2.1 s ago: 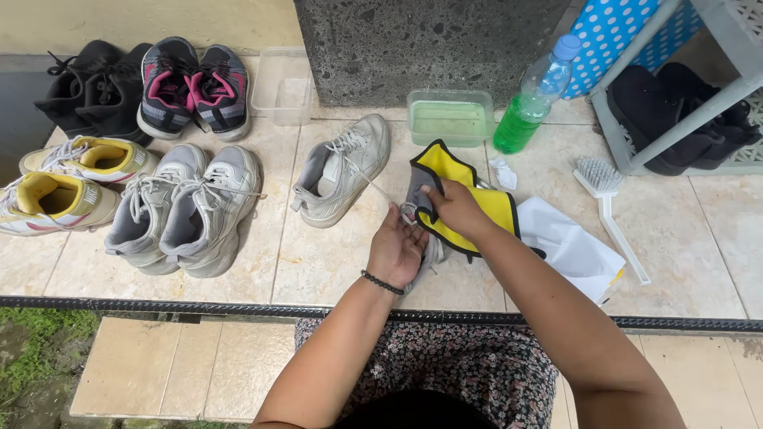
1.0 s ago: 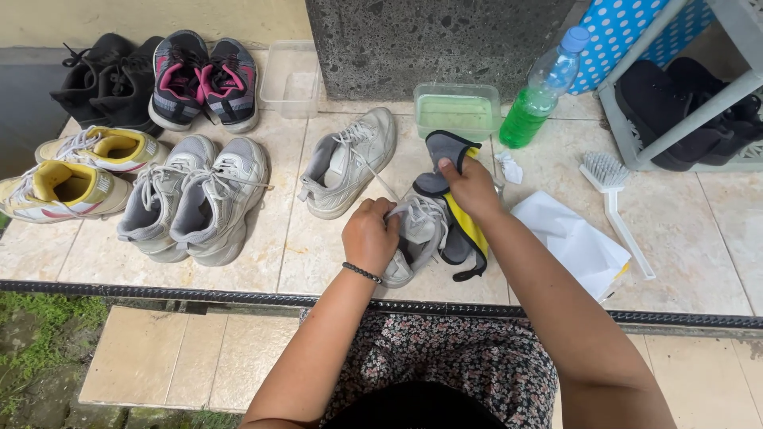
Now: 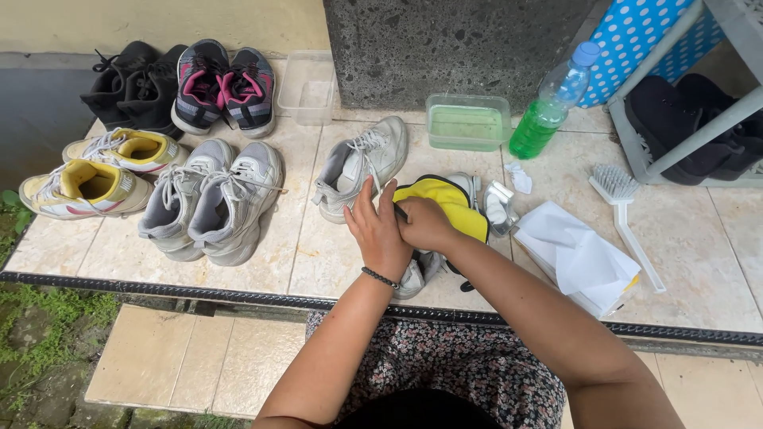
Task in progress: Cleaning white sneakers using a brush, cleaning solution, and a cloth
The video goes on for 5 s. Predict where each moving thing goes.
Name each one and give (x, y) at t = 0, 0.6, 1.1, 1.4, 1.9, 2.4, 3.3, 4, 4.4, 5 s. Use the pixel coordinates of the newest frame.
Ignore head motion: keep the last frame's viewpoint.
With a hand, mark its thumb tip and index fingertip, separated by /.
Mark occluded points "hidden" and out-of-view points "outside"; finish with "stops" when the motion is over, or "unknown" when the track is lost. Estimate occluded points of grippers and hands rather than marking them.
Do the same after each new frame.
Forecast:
white-grey sneaker: (420, 260) (427, 238) (430, 235) (424, 237) (432, 229) (429, 245) (475, 210) (436, 227) (428, 248) (444, 247)
yellow and grey cloth: (447, 209) (460, 220) (467, 224) (453, 237) (472, 219) (460, 234) (443, 261) (458, 260) (456, 260) (428, 287)
left hand: (391, 214)/(393, 182) (405, 224)/(398, 180) (407, 220)/(405, 192) (404, 213)/(404, 189) (415, 215)/(412, 209) (429, 212)/(418, 222) (410, 204)/(418, 198) (430, 224)/(414, 226) (430, 226)/(418, 233) (420, 242)/(407, 231)
right hand: (395, 214)/(405, 229) (439, 162)/(438, 171) (464, 173)/(457, 166) (463, 205)/(449, 205) (489, 160)/(471, 162) (433, 191)/(432, 190) (401, 256)/(402, 222) (464, 232)/(456, 196) (443, 234)/(423, 207) (426, 251)/(435, 249)

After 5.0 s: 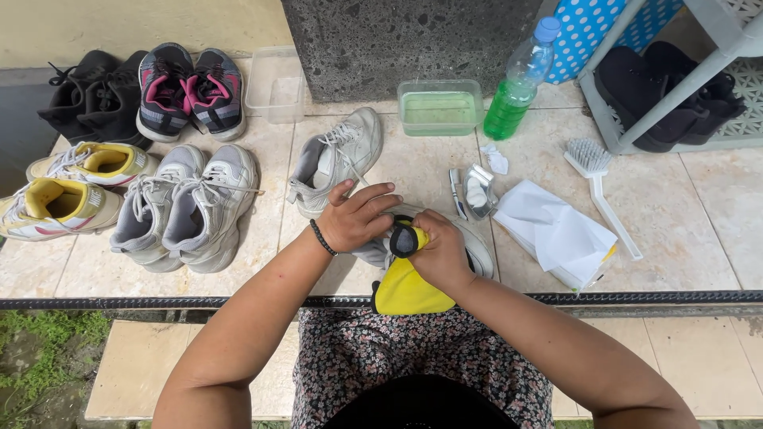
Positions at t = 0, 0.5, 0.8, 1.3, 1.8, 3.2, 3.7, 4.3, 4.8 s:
white-grey sneaker: (420, 236) (407, 241) (405, 235) (405, 237) (385, 241) (401, 177) (379, 176) (366, 185) (372, 197)
yellow and grey cloth: (409, 276) (418, 285) (452, 237) (427, 291) (408, 280) (431, 212) (420, 219) (414, 181) (409, 197)
left hand: (394, 233)/(383, 223) (411, 217)/(408, 221) (383, 227)/(393, 215) (402, 225)/(389, 206) (387, 225)/(382, 198) (384, 152)/(384, 153) (364, 165)/(343, 167) (362, 173)/(352, 172) (371, 169)/(351, 182)
right hand: (404, 241)/(413, 238) (424, 251)/(436, 249) (462, 173)/(472, 152) (457, 307)/(413, 266) (403, 243)/(397, 208) (403, 251)/(399, 222) (389, 259)/(389, 233) (386, 211)/(389, 171) (393, 185)/(393, 177)

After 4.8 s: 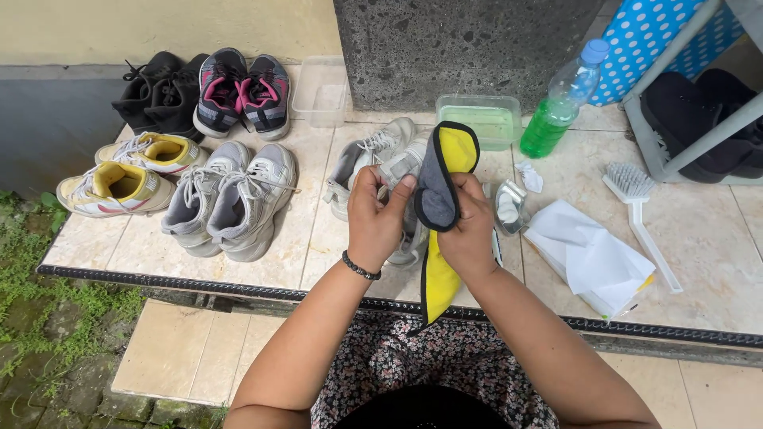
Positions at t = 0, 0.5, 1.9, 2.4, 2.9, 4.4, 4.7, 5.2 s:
white-grey sneaker: (408, 205) (404, 198) (401, 188) (397, 199) (399, 199) (380, 241) (438, 234) (417, 249)
yellow and grey cloth: (444, 209) (481, 258) (436, 228) (451, 236) (431, 260) (455, 285) (489, 271) (428, 299)
left hand: (410, 179)/(389, 189) (380, 172)/(371, 179) (388, 177)/(373, 185) (372, 162)/(361, 177) (379, 158)/(365, 173) (443, 212)/(446, 223) (431, 218)/(432, 218) (419, 230)/(411, 236)
right hand: (430, 196)/(429, 188) (522, 215)/(495, 205) (429, 187)/(444, 184) (463, 196)/(473, 195) (431, 227)/(438, 226) (462, 247)/(480, 245) (548, 221)/(542, 210) (460, 260)/(452, 256)

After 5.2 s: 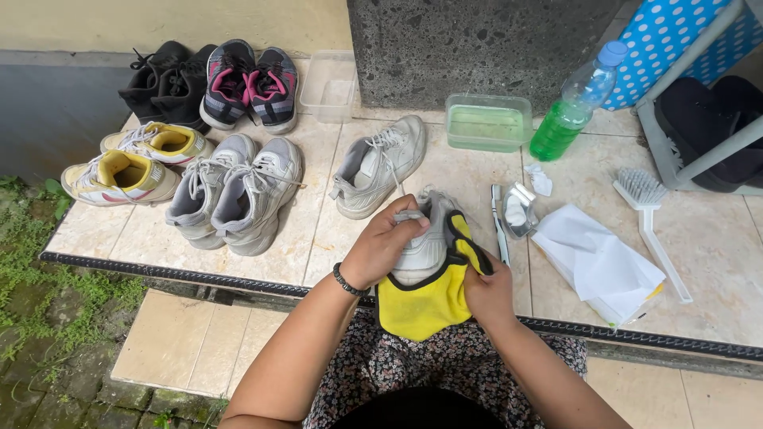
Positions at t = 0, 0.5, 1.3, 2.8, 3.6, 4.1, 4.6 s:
white-grey sneaker: (423, 242) (417, 245) (421, 240) (430, 252) (422, 268) (421, 284) (419, 281)
yellow and grey cloth: (432, 292) (431, 289) (412, 311) (448, 307) (476, 292) (484, 293) (470, 302)
left hand: (425, 223)/(417, 228) (413, 249)/(397, 253) (392, 238)/(370, 249) (406, 294)/(394, 311) (452, 345)/(439, 347) (441, 357)/(429, 364) (438, 354)/(438, 352)
right hand: (465, 254)/(458, 249) (452, 228)/(459, 215) (431, 309)/(422, 287) (449, 266)/(440, 241) (468, 245)/(467, 234) (460, 236)/(447, 220) (453, 255)/(432, 237)

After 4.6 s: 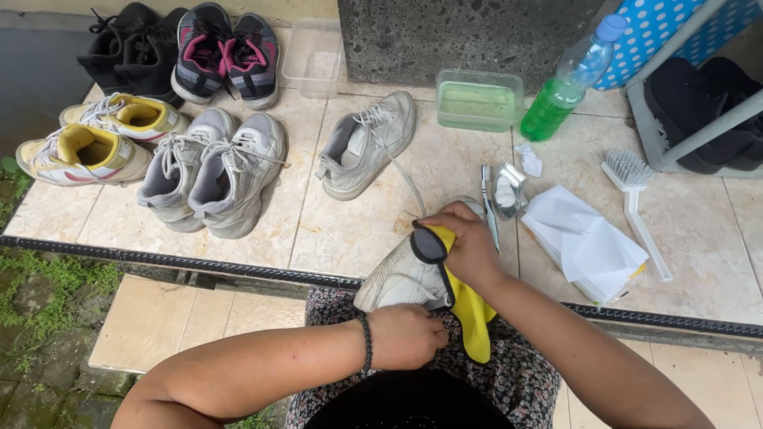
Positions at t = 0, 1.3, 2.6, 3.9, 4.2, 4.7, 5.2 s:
white-grey sneaker: (408, 272) (412, 248) (436, 234) (432, 230) (436, 223) stops
yellow and grey cloth: (459, 292) outside outside (584, 173) stops
black and white toothbrush: (489, 206) (489, 206) (489, 206) (489, 206) (489, 206) (526, 197) (516, 188)
left hand: (427, 344)/(426, 343) (418, 312)/(414, 325) (427, 299)/(421, 307) (425, 291)/(416, 300) (439, 284)/(435, 294) (446, 285)/(442, 294) (437, 284)/(432, 295)
right hand: (442, 245)/(422, 227) outside outside (635, 203)/(649, 196) (636, 201)/(643, 194) (480, 246)/(496, 243) (509, 231)/(512, 206)

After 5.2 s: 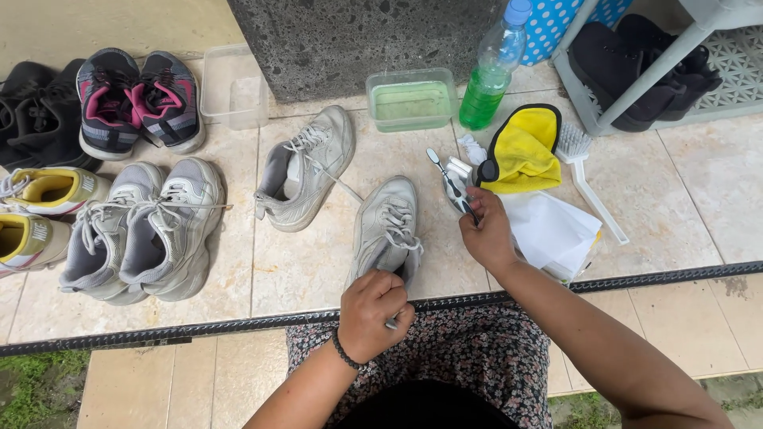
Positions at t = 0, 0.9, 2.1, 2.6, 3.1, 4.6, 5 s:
white-grey sneaker: (387, 232) (386, 237) (398, 228) (400, 217) stops
black and white toothbrush: (453, 188) (458, 166) (452, 173) stops
white scrub brush: (582, 178) (582, 178) (581, 174) (638, 155) (444, 99) (429, 86) (430, 94)
left hand: (401, 296)/(398, 308) (401, 301)/(397, 312) (412, 291)/(406, 303) (401, 274)/(395, 285) (416, 282)/(411, 290) stops
right hand: (469, 218)/(467, 193) (463, 197)/(465, 165) (580, 193)/(594, 193) (626, 180)/(644, 169) (463, 104)/(451, 93) (437, 94)/(426, 82) (443, 103)/(433, 90)

